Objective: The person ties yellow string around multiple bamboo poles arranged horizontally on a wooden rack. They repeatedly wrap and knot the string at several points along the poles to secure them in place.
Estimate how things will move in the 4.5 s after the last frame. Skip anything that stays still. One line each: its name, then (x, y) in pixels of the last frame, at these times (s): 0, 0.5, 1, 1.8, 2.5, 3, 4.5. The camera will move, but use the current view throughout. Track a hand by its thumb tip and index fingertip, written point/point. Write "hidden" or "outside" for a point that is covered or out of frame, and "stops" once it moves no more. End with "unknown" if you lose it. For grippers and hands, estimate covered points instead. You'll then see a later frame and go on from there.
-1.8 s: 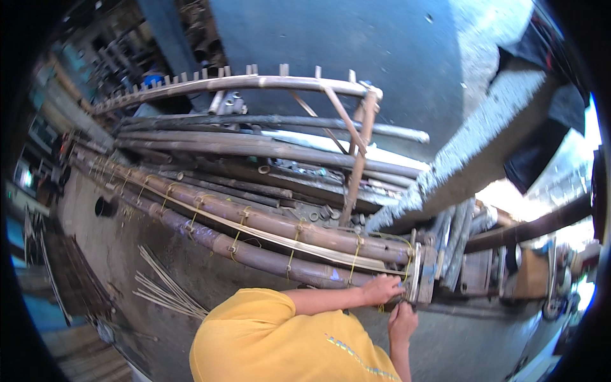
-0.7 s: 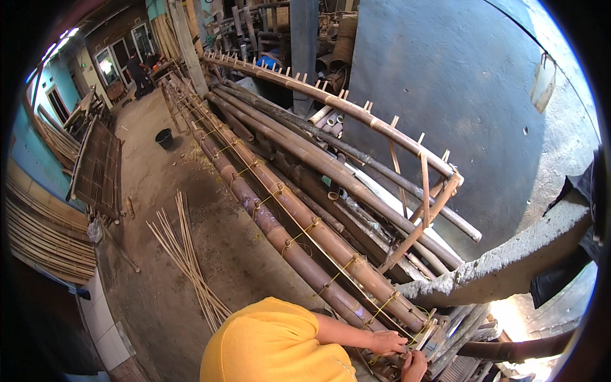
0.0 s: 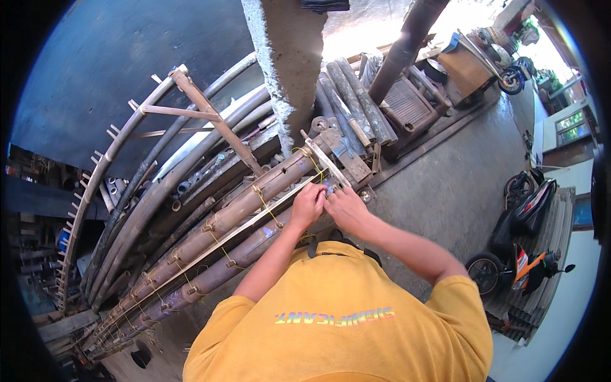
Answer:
yellow string: (318, 174) (321, 174) (320, 176) (321, 175) (321, 186) (325, 182) (322, 175)
right hand: (333, 207)/(332, 206) (342, 184)/(343, 180) (338, 208)/(337, 205) (342, 188)/(342, 184) (338, 226)/(341, 227) (333, 209)/(332, 205) (348, 197)/(352, 196)

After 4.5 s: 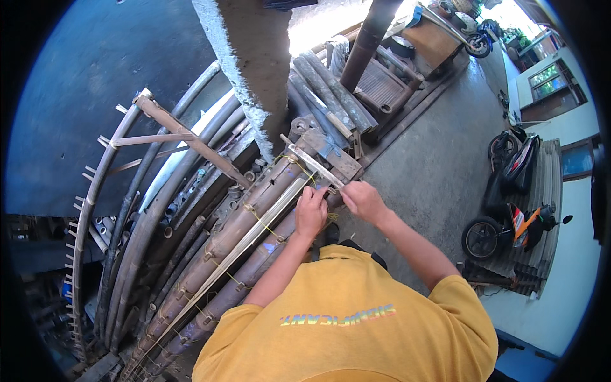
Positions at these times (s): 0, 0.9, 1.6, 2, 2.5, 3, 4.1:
yellow string: (311, 179) (313, 182) (306, 173) (310, 175) (317, 190) (315, 180) (311, 168)
left hand: (322, 198)/(326, 189) (324, 205)/(326, 192) (319, 196)/(312, 192) (322, 201)/(326, 187) (320, 200)/(325, 187) (321, 199)/(325, 188) (331, 189)/(337, 189)
right hand: (342, 196)/(346, 194) (334, 191)/(335, 187) (315, 201)/(319, 198) (330, 182)/(328, 180) (346, 212)/(348, 209) (336, 191)/(334, 186) (341, 191)/(336, 189)

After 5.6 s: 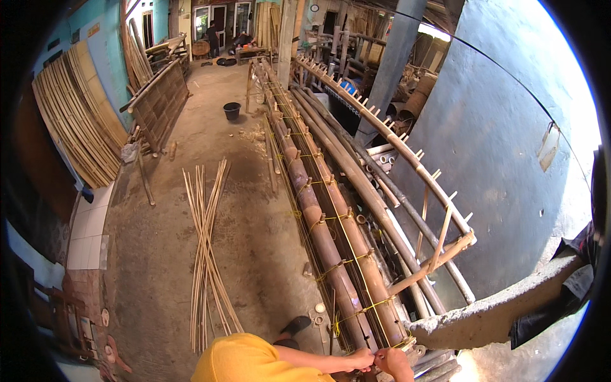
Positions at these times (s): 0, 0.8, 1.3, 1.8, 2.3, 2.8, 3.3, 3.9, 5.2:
yellow string: (401, 344) (402, 343) (403, 344) (403, 342) (389, 350) (398, 344) (405, 336) (391, 349) (389, 350)
long thin bamboo strip: (333, 210) (332, 207) (336, 209) (335, 208) (346, 219) (351, 227) (345, 223) (351, 226) (354, 229)
left hand: (375, 356)/(373, 362) (376, 355)/(374, 361) (374, 357)/(373, 364) (371, 355)/(371, 359) (363, 366)/(361, 366) (364, 363)/(361, 366) (365, 363)/(362, 366) stops
right hand: (376, 357)/(378, 354) (373, 356)/(376, 353) (376, 358)/(378, 357) (372, 358)/(378, 357) (363, 371)/(367, 366) (372, 358)/(376, 356) (382, 346)/(384, 345) (364, 372)/(368, 371) (362, 375)/(364, 370)

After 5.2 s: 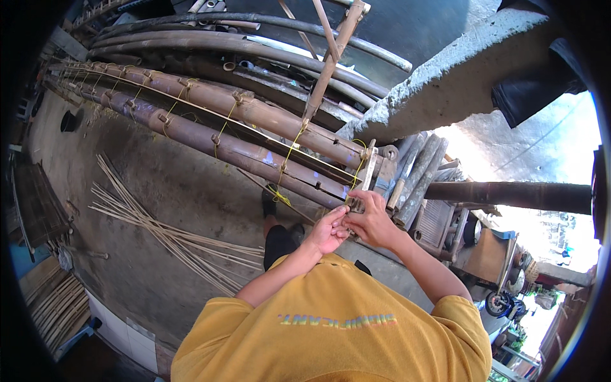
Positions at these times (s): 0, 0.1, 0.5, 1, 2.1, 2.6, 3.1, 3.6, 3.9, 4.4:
yellow string: (355, 180) (356, 176) (360, 167) (357, 175) (359, 167) (358, 168) (358, 165) (359, 162) (357, 162) (355, 186)
left hand: (342, 208)/(344, 210) (341, 208)/(342, 209) (343, 211)/(343, 212) (342, 204)/(346, 207) (339, 204)/(341, 207) (339, 204)/(341, 206) (338, 206)/(338, 207) (338, 208)/(335, 205) (337, 201)/(331, 193) (342, 174)/(345, 163)
right hand: (351, 229)/(348, 222) (348, 223)/(344, 218) (343, 204)/(343, 202) (350, 207)/(349, 202) (345, 208)/(348, 205) (344, 208)/(348, 201) (345, 198)/(349, 192) (348, 183)/(354, 184) (341, 182)/(348, 177) (364, 183)/(363, 173)

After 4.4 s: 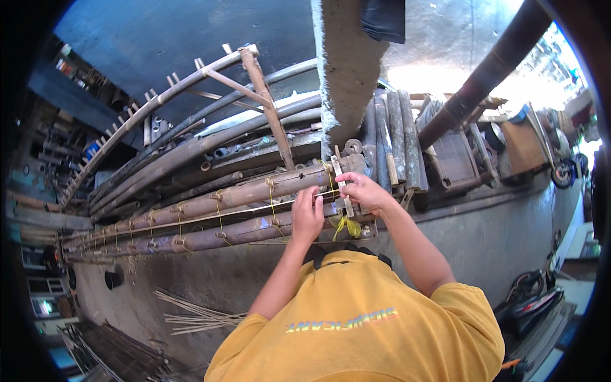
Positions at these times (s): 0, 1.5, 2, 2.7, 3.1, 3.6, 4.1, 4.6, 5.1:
yellow string: (336, 199) (331, 195) (340, 194) (333, 184) (331, 189) (345, 190) (340, 198) stops
left hand: (320, 197)/(317, 187) (326, 200)/(326, 196) (332, 202)/(332, 195) (330, 203)/(329, 199) (328, 204)/(330, 202) (323, 203)/(325, 194) (228, 222)/(228, 214) (229, 214)/(232, 213) (215, 163)/(223, 166)
right hand: (340, 191)/(336, 183) (336, 231)/(340, 234) (334, 172)/(324, 169) (319, 127)/(327, 140) (295, 118)/(299, 131) (317, 126)/(334, 124) (241, 243)/(232, 243) (209, 185)/(223, 185) (217, 260)/(228, 264)

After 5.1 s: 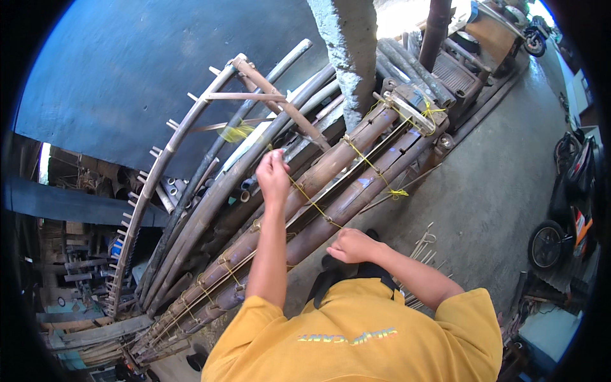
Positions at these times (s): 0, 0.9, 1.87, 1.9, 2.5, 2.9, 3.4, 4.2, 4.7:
yellow string: (231, 273) (231, 273) (231, 273) (231, 273) (218, 276) (237, 275) stops
left hand: (277, 152)/(285, 154) (272, 236)/(275, 233) (162, 218)/(164, 216) (165, 222)/(167, 220) (233, 264)/(237, 259) (211, 241)/(220, 240) (205, 275)/(206, 270) (208, 284)/(213, 283) (149, 245)/(151, 247)
right hand: (329, 253)/(340, 253) (241, 217)/(258, 205) (330, 283)/(313, 285) (314, 287)/(295, 290) (203, 258)/(212, 263) (250, 309)/(262, 311) (224, 306)/(224, 307) (218, 319)/(231, 321) (276, 314)/(266, 314)

